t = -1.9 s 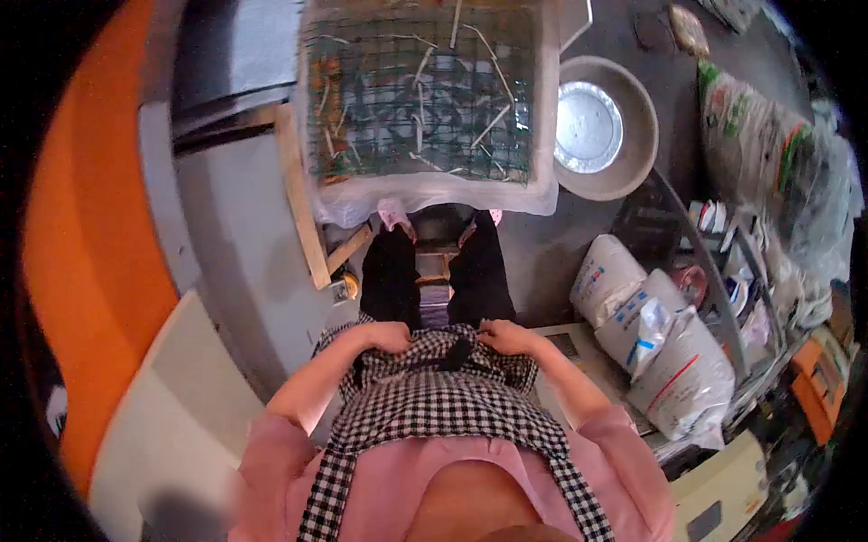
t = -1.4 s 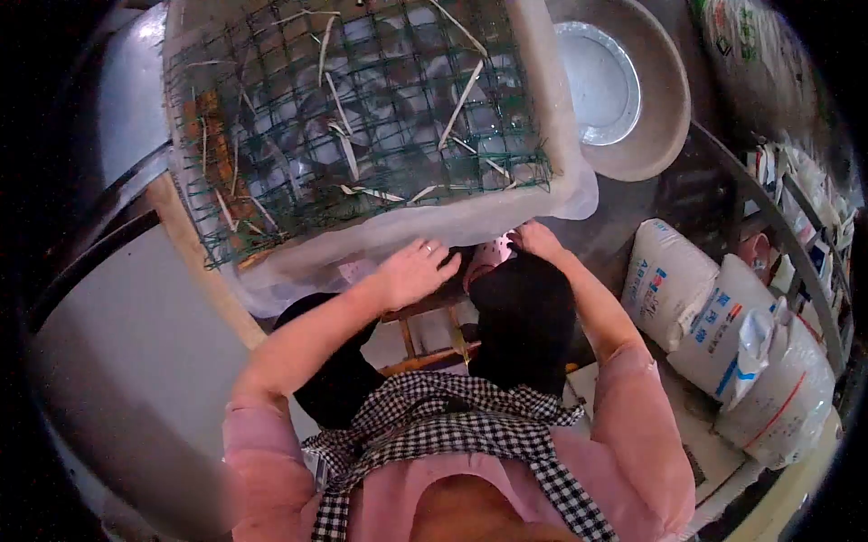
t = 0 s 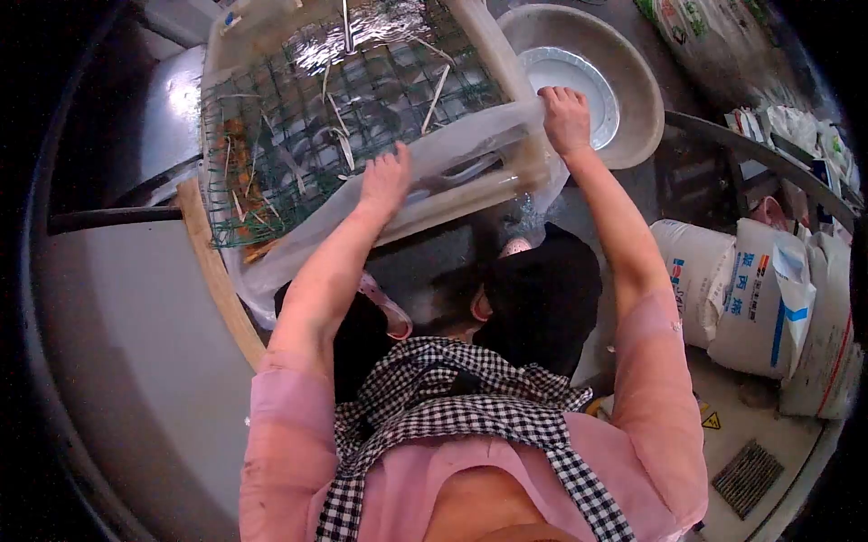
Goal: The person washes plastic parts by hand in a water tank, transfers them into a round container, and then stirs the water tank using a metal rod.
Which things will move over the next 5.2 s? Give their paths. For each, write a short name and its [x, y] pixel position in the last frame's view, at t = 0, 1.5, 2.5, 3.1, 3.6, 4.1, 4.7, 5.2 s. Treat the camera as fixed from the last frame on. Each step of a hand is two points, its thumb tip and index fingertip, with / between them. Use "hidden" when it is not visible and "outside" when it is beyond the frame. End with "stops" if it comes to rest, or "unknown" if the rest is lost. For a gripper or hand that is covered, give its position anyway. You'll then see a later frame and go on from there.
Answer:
translucent white mesh sheet: [427, 157] [380, 134] [388, 135] [385, 110] [368, 109] [376, 111] [392, 123] [415, 118]
gray molded plastic part: hidden [436, 164] [465, 157] [437, 155] [426, 148] [476, 80] [577, 110] [562, 107]
left hand: [402, 173]/[396, 147] [372, 137]/[367, 134] [438, 160]/[431, 159] [399, 124]/[379, 115] [364, 123]/[349, 119] [355, 129]/[341, 126] [370, 139]/[350, 147] [395, 169]/[386, 146]
right hand: [549, 102]/[542, 93] [440, 160]/[443, 147] [433, 147]/[442, 142] [437, 159]/[466, 155] [433, 141]/[458, 151] [533, 56]/[511, 60] [586, 92]/[584, 103] [388, 158]/[373, 137]

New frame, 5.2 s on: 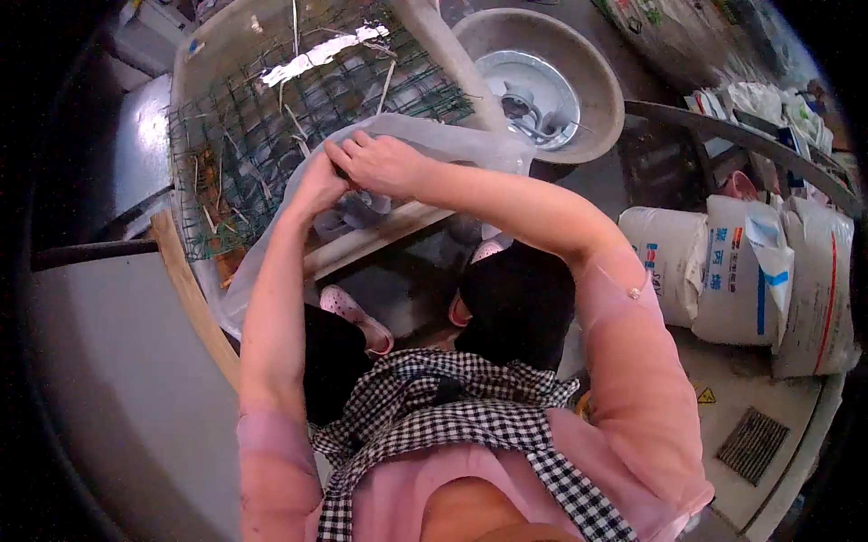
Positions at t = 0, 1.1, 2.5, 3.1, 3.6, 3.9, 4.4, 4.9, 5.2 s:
translucent white mesh sheet: [380, 131] [314, 175] [301, 176] [297, 174] [300, 170] [319, 164] [312, 166] [298, 175] [277, 189]
gray molded plastic part: [355, 210] [355, 210] [354, 202] [359, 169] [395, 126] [435, 58] [516, 101] stops
left hand: [364, 182]/[354, 160] [292, 203]/[290, 204] [280, 198]/[287, 192] [283, 192]/[285, 190] [290, 197]/[281, 194] [289, 201]/[281, 195] [279, 198]/[271, 195] [279, 196]/[280, 194] [284, 190]/[289, 190]
right hand: [356, 172]/[341, 153] [384, 211]/[375, 205] [389, 204]/[372, 173] [382, 152]/[382, 127] [409, 114]/[412, 126] [461, 69]/[449, 77] [531, 57]/[530, 59] [291, 233]/[302, 221] [292, 231]/[303, 226]

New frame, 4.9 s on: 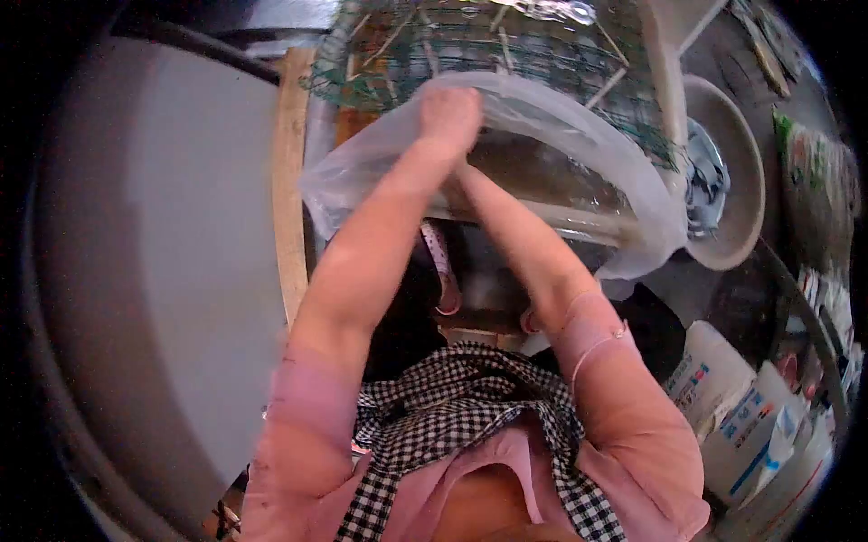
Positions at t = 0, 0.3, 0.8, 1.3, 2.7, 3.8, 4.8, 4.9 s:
translucent white mesh sheet: [502, 103] [475, 101] [494, 97] [507, 95] [500, 88] [513, 94] [494, 91] [497, 92]
gray molded plastic part: hidden hidden [482, 163] [492, 155] [591, 147] [722, 199] stops
left hand: [468, 109]/[468, 106] [486, 108]/[487, 111] [478, 103]/[480, 102] [467, 97]/[469, 99] [470, 108]/[452, 102] [470, 98]/[458, 90] stops
right hand: [431, 147]/[446, 141] [429, 144]/[440, 145] [470, 126]/[475, 127] [524, 125]/[518, 132] [626, 205]/[670, 147] [542, 173]/[513, 148] [516, 177]/[507, 131] [520, 178]/[508, 131]

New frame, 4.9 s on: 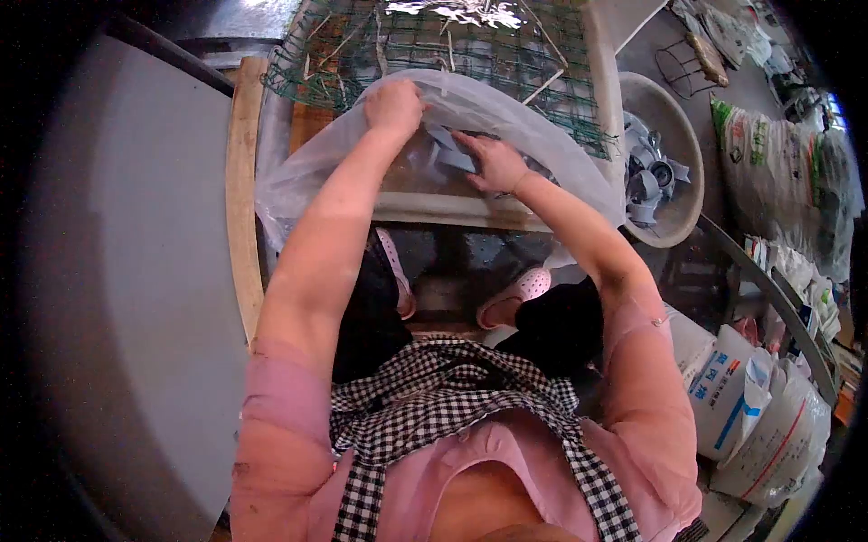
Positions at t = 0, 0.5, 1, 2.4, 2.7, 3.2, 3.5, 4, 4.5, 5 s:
translucent white mesh sheet: [448, 98] [436, 78] [437, 99] [436, 102] [401, 114] [392, 126] [395, 125] [417, 103] [449, 102] [451, 102]
gray molded plastic part: [450, 153] [476, 130] [574, 69] [652, 160] stops
gray molded plastic part: hidden hidden hidden hidden hidden hidden hidden hidden [431, 173] [461, 160]
left hand: [428, 104]/[415, 97] [418, 103]/[409, 96] [417, 115]/[410, 108] [419, 111]/[412, 107] [433, 116]/[434, 119] [448, 128]/[451, 132] [448, 131]/[449, 135] [429, 113]/[429, 115] [431, 113]/[423, 107] [429, 112]/[418, 107]
right hand: [470, 176]/[457, 133] [517, 137]/[506, 92] [629, 75]/[618, 64] [454, 183]/[437, 167] [380, 169]/[387, 154] [395, 171]/[408, 155] [398, 170]/[413, 154] [412, 157]/[430, 133] [465, 192]/[474, 176] [495, 161]/[490, 148]

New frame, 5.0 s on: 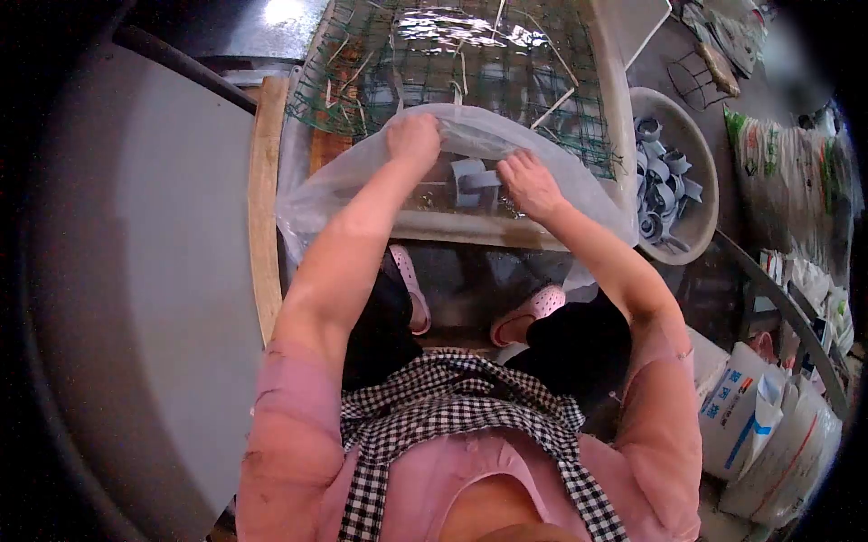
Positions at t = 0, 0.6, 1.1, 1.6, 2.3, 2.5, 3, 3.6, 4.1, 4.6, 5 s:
gray molded plastic part: [475, 182] [529, 163] [650, 146] [645, 131] [645, 131] [645, 131] [645, 131] hidden hidden hidden hidden
gray molded plastic part: hidden hidden hidden [486, 179] [507, 176] [510, 181] [528, 175] [663, 157] stops
gray molded plastic part: hidden hidden hidden hidden hidden hidden [455, 189] [455, 189] [454, 185] [443, 195] [489, 180]
right hand: [503, 182]/[498, 171] [585, 161]/[589, 159] [649, 149]/[659, 134] [484, 183]/[498, 181] [518, 197]/[536, 186] [529, 204]/[544, 189] [572, 192]/[581, 184] [618, 160]/[623, 133] [412, 180]/[415, 171] [460, 203]/[462, 189] [502, 184]/[506, 173]

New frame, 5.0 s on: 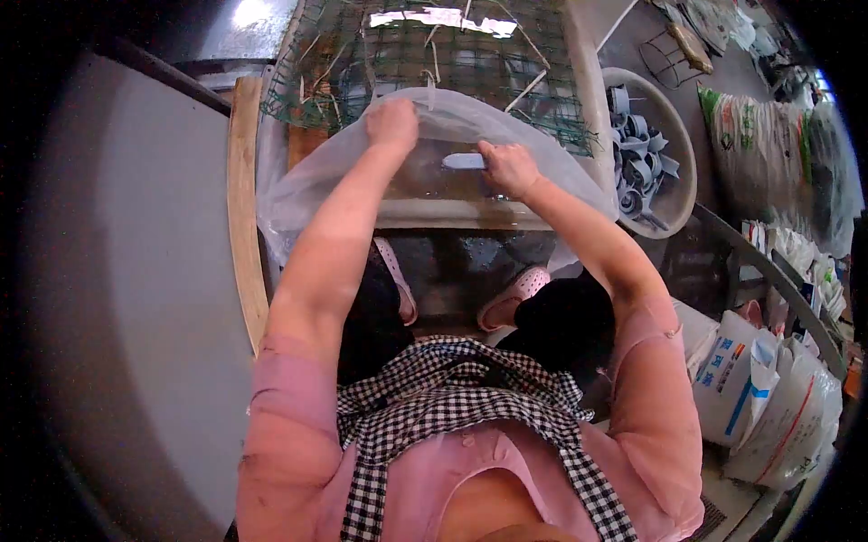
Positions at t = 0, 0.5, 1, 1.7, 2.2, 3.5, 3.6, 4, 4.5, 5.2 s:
translucent white mesh sheet: [441, 111] [451, 110] [448, 111] [448, 109] [456, 115] [471, 115] [471, 115] [480, 123] stops
gray molded plastic part: [468, 164] [485, 157] [488, 163] [477, 163] hidden [514, 167] [528, 164] [667, 166] [645, 156] [645, 156]
right hand: [482, 167]/[484, 155] [499, 160]/[502, 142] [476, 155]/[495, 142] [468, 152]/[491, 142] [421, 182]/[422, 162] [547, 165]/[550, 151] [570, 154]/[577, 142] [691, 169]/[709, 172] [520, 176]/[529, 168] [514, 164]/[522, 150]

